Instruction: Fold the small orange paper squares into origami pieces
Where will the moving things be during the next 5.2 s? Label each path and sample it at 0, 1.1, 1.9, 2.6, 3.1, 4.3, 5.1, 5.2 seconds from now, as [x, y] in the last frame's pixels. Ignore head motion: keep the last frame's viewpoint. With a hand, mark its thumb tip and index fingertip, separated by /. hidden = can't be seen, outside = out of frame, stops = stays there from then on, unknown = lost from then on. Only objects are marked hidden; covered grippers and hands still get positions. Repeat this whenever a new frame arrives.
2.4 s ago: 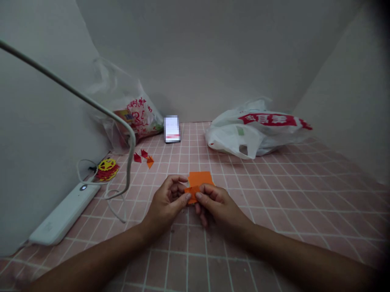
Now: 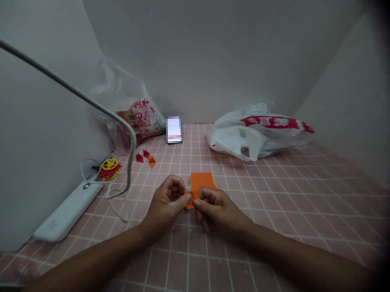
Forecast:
left hand: [192, 195]/[183, 192] [193, 196]/[184, 189] [195, 194]/[190, 201] [196, 198]/[194, 199] [197, 198]/[193, 202] [200, 199]/[195, 204] [198, 195]/[194, 202] [199, 195]/[194, 203]
right hand: [190, 200]/[199, 208] [190, 198]/[197, 207] [193, 192]/[200, 201] stops

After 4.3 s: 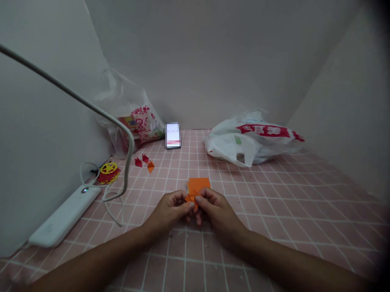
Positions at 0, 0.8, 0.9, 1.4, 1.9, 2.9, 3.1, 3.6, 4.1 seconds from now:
left hand: [197, 204]/[192, 208] [195, 199]/[191, 207] [196, 200]/[191, 208] [195, 198]/[191, 204] [195, 199]/[188, 205] [190, 195]/[185, 203] [188, 193]/[182, 201] [190, 194]/[186, 207] [188, 202]/[194, 202]
right hand: [193, 194]/[198, 203] [193, 196]/[198, 204] [193, 196]/[197, 205] [192, 196]/[198, 206] [191, 200]/[195, 209] [189, 204]/[196, 211] [194, 194]/[194, 210] [189, 200]/[197, 209] [193, 197]/[198, 209]

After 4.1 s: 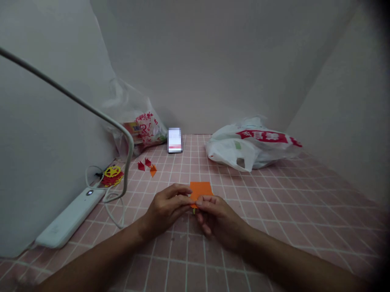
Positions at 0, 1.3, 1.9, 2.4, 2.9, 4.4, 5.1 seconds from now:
left hand: [190, 205]/[195, 205] [189, 198]/[185, 212] [190, 198]/[185, 207] [196, 209]/[193, 208] [194, 203]/[189, 206] [195, 201]/[189, 208] [193, 203]/[190, 202]
right hand: [195, 200]/[200, 212] [199, 217]/[195, 220] [196, 216]/[194, 214] [198, 196]/[202, 203] [195, 198]/[200, 206] [195, 200]/[200, 210] [193, 203]/[198, 211]

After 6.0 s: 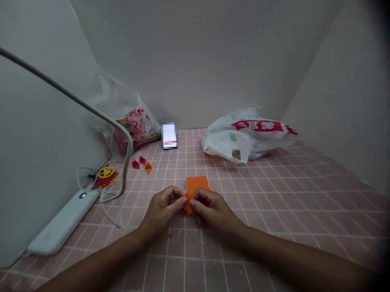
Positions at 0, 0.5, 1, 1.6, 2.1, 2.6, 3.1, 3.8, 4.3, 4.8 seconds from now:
small folded orange paper: [188, 204] [188, 208] [189, 209] [189, 203] [194, 203] [187, 197] [189, 201] stops
left hand: [187, 199]/[185, 199] [188, 200]/[182, 197] [186, 201]/[181, 197] [191, 203]/[183, 193] [190, 207]/[196, 200] [185, 197]/[181, 198] [188, 199]/[182, 201] [185, 200]/[183, 199] [183, 203]/[183, 201] [182, 202]/[187, 203]
right hand: [188, 201]/[194, 208] [184, 205]/[190, 211] [186, 206]/[191, 211] [188, 199]/[193, 206] [192, 191]/[196, 205] [186, 202]/[189, 201] [188, 199]/[192, 201] [191, 199]/[192, 198] [190, 200]/[192, 197] [190, 201]/[193, 203]

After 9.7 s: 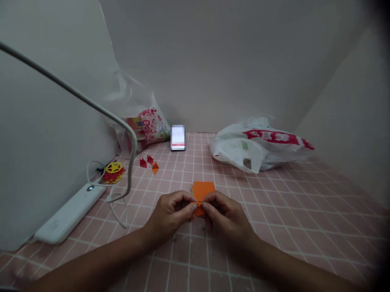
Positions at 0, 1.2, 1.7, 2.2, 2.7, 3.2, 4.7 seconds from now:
left hand: [196, 206]/[197, 209] [197, 204]/[194, 209] [198, 205]/[193, 211] [189, 191]/[194, 205] [192, 197]/[190, 209] [196, 203]/[193, 213] [197, 209]/[196, 212]

